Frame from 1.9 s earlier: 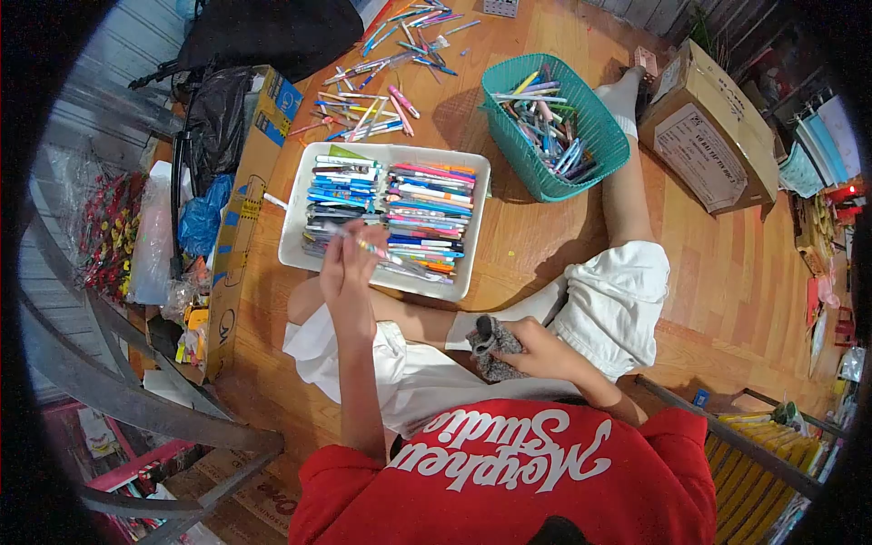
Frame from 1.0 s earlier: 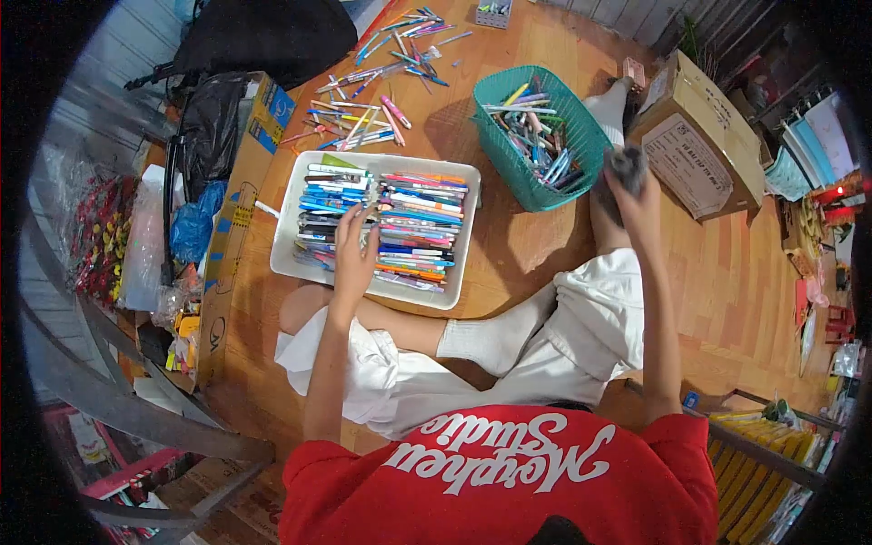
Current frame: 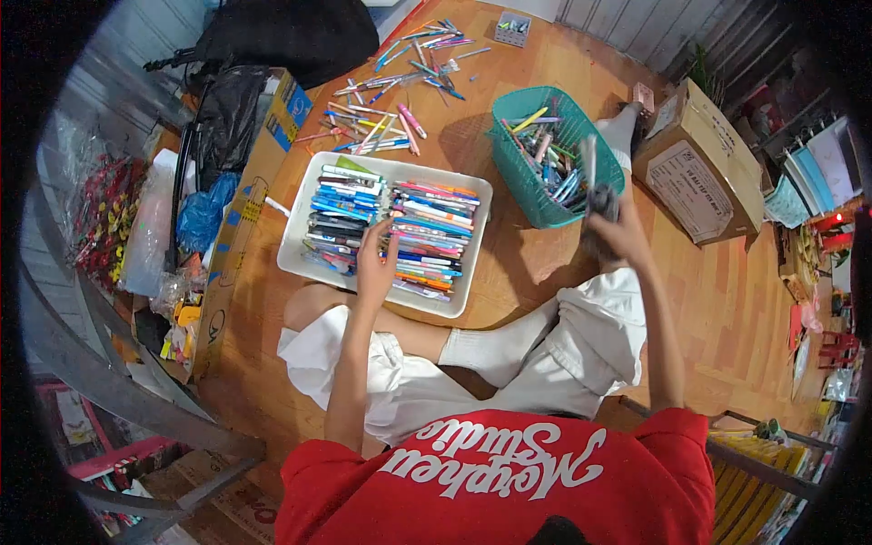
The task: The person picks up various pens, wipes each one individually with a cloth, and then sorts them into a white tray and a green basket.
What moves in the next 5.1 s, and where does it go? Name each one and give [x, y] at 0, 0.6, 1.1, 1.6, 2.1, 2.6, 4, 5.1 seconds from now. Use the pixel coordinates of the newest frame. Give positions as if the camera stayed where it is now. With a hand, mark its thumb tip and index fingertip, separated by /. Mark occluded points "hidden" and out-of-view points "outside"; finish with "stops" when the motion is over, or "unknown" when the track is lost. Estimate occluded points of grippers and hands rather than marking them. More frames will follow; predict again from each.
gray fuzzy cloth: [601, 222] [526, 310] [565, 280] [509, 292] [512, 301] [526, 291] [559, 260] [499, 322]
white pen: [591, 163] [478, 306] [497, 271] [512, 268] [518, 269] [534, 270] [514, 309] [485, 282]
cream pen: [585, 166] [483, 310] [482, 248] [498, 281] [502, 277] [509, 271] [506, 290] [489, 287]
left hand: [395, 238]/[393, 222] [475, 310]/[480, 307] [452, 282]/[460, 278] [480, 310]/[482, 297] [481, 317]/[480, 306] [484, 311]/[485, 305] [477, 325]/[480, 319] [460, 300]/[468, 289]
right hand: [589, 218]/[593, 209] [529, 323]/[529, 295] [597, 254]/[565, 254] [511, 286]/[500, 277] [496, 288]/[491, 292] [524, 272]/[521, 273] [565, 234]/[545, 237] [484, 330]/[480, 327]

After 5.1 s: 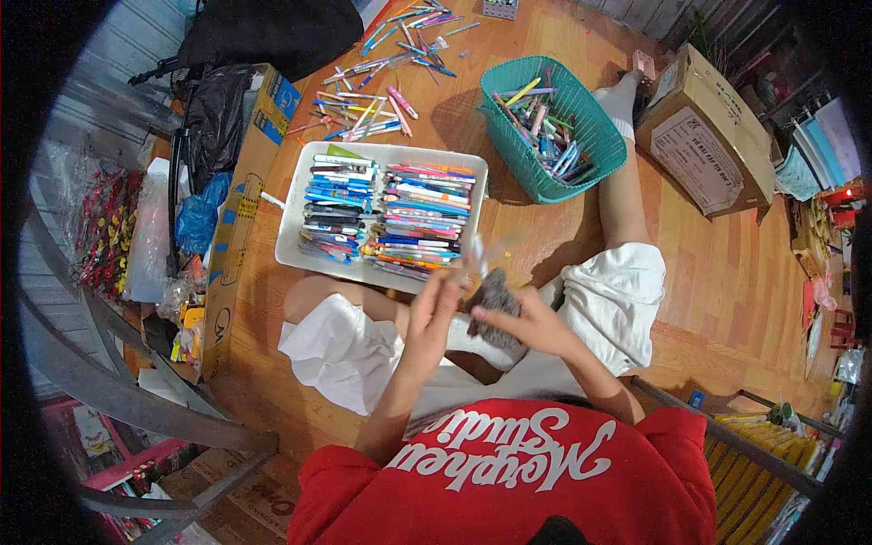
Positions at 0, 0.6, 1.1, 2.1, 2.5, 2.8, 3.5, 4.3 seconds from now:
gray fuzzy cloth: [495, 307] [478, 318] [514, 331] [556, 283] [527, 279] [625, 233] [487, 340] [540, 333]
white pen: [477, 264] [425, 271] [396, 252] hidden hidden hidden hidden hidden
cream pen: [481, 270] [448, 227] [399, 190] [448, 210] [539, 260] [506, 274] [475, 286] [449, 173]
left hand: [450, 285]/[460, 272] [423, 267]/[436, 259] [372, 230]/[387, 227] [437, 238]/[445, 236] [503, 315]/[506, 311] [484, 325]/[491, 325] [486, 294]/[499, 292] [445, 196]/[465, 170]
right hand: [478, 315]/[475, 312] [473, 334]/[484, 313] [506, 341]/[503, 325] [567, 284]/[555, 274] [524, 268]/[516, 263] [657, 211]/[626, 203] [471, 346]/[468, 330] [531, 340]/[534, 340]

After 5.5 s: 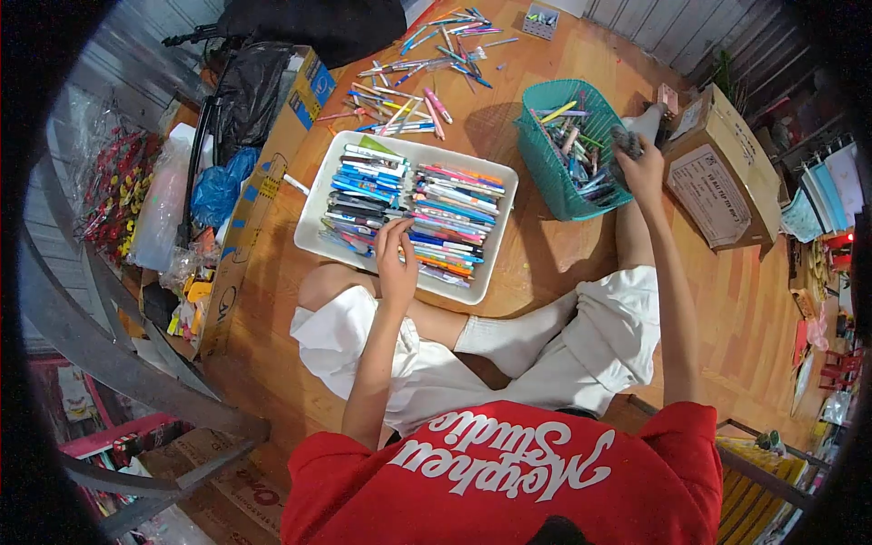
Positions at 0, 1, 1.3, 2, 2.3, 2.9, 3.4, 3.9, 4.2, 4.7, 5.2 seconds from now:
gray fuzzy cloth: [625, 143] [588, 260] [572, 271] [536, 298] [513, 336] [502, 331] [533, 351] [627, 271] [589, 181] [608, 174] [558, 281]
clear pen with blue grip: hidden [547, 305] [542, 310] [542, 272] [494, 298] [467, 293] [473, 207] hidden hidden hidden hidden
left hand: [407, 235]/[410, 222] [525, 339]/[527, 335] [525, 338]/[527, 332] [509, 332]/[508, 320] [493, 301]/[501, 285] [444, 270]/[449, 262] [473, 218]/[493, 206] [484, 213]/[492, 195] [410, 235]/[415, 223] [411, 230]/[418, 218] [502, 286]/[505, 268]
right hand: [617, 148]/[626, 140] [600, 236]/[577, 235] [580, 255]/[562, 252] [531, 292]/[515, 293] [500, 341]/[495, 326] [507, 340]/[508, 317] [537, 359]/[536, 341] [622, 281]/[622, 262] [601, 182]/[592, 170] [622, 176]/[614, 167] [561, 290]/[544, 269]

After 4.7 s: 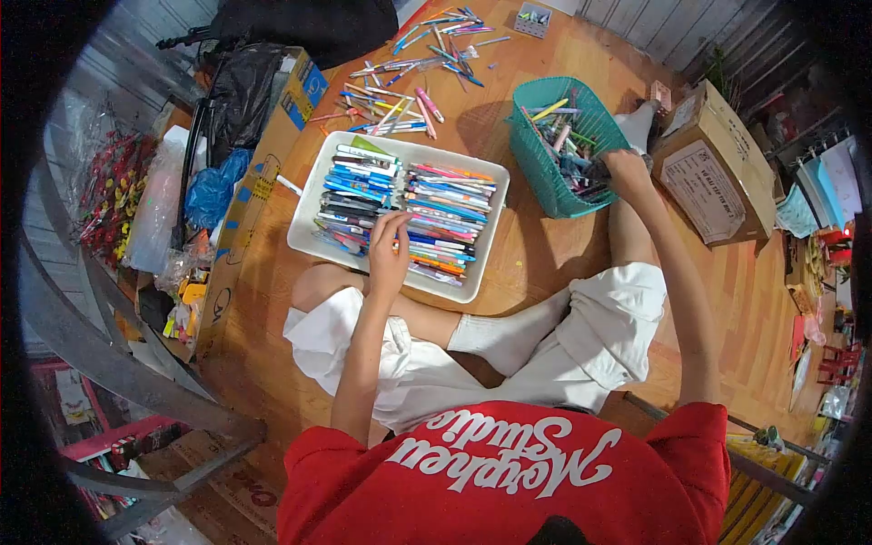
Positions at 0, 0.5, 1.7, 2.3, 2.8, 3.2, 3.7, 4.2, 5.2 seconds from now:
gray fuzzy cloth: [599, 170] [549, 278] [565, 273] [561, 293] [549, 303] [522, 329] [554, 327] [571, 274] [553, 278]
light blue pen: hidden [510, 279] [549, 269] [547, 281] [538, 276] [491, 296] [478, 292] [490, 261] [523, 309]
left hand: [402, 229]/[409, 217] [492, 283]/[496, 265] [516, 324]/[512, 345] [517, 332]/[513, 358] [511, 328]/[506, 356] [496, 309]/[491, 270] [454, 282]/[445, 260] [467, 288]/[461, 273] [511, 328]/[493, 323]
right hand: [614, 173]/[606, 164] [553, 287]/[535, 266] [569, 246]/[551, 249] [562, 273]/[539, 274] [526, 301]/[515, 299] [502, 336]/[504, 325] [532, 321]/[529, 321] [602, 261]/[566, 244] [542, 265]/[536, 248]

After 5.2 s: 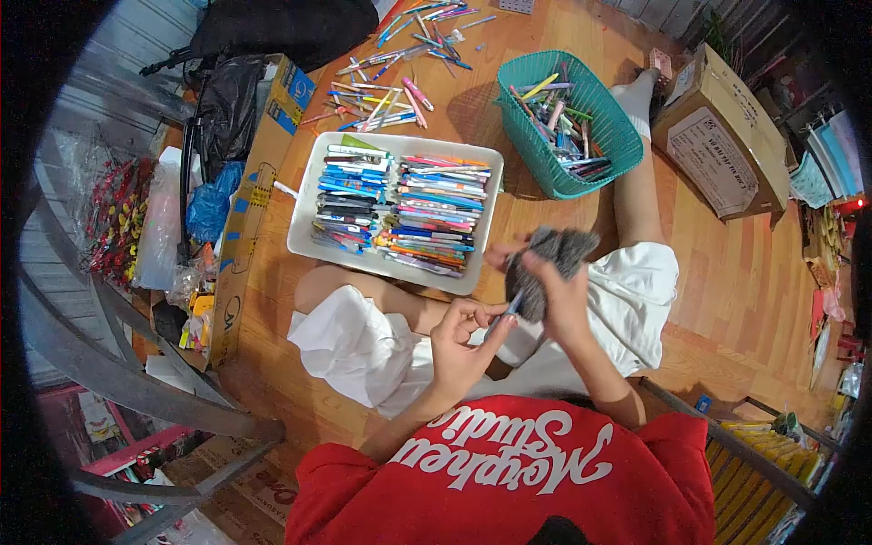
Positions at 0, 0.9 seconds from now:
gray fuzzy cloth: [544, 268] [497, 323]
light blue pen: [515, 302] [433, 278]
left hand: [504, 323]/[483, 319] [479, 281]/[495, 265]
right hand: [530, 256]/[525, 238] [479, 336]/[475, 318]

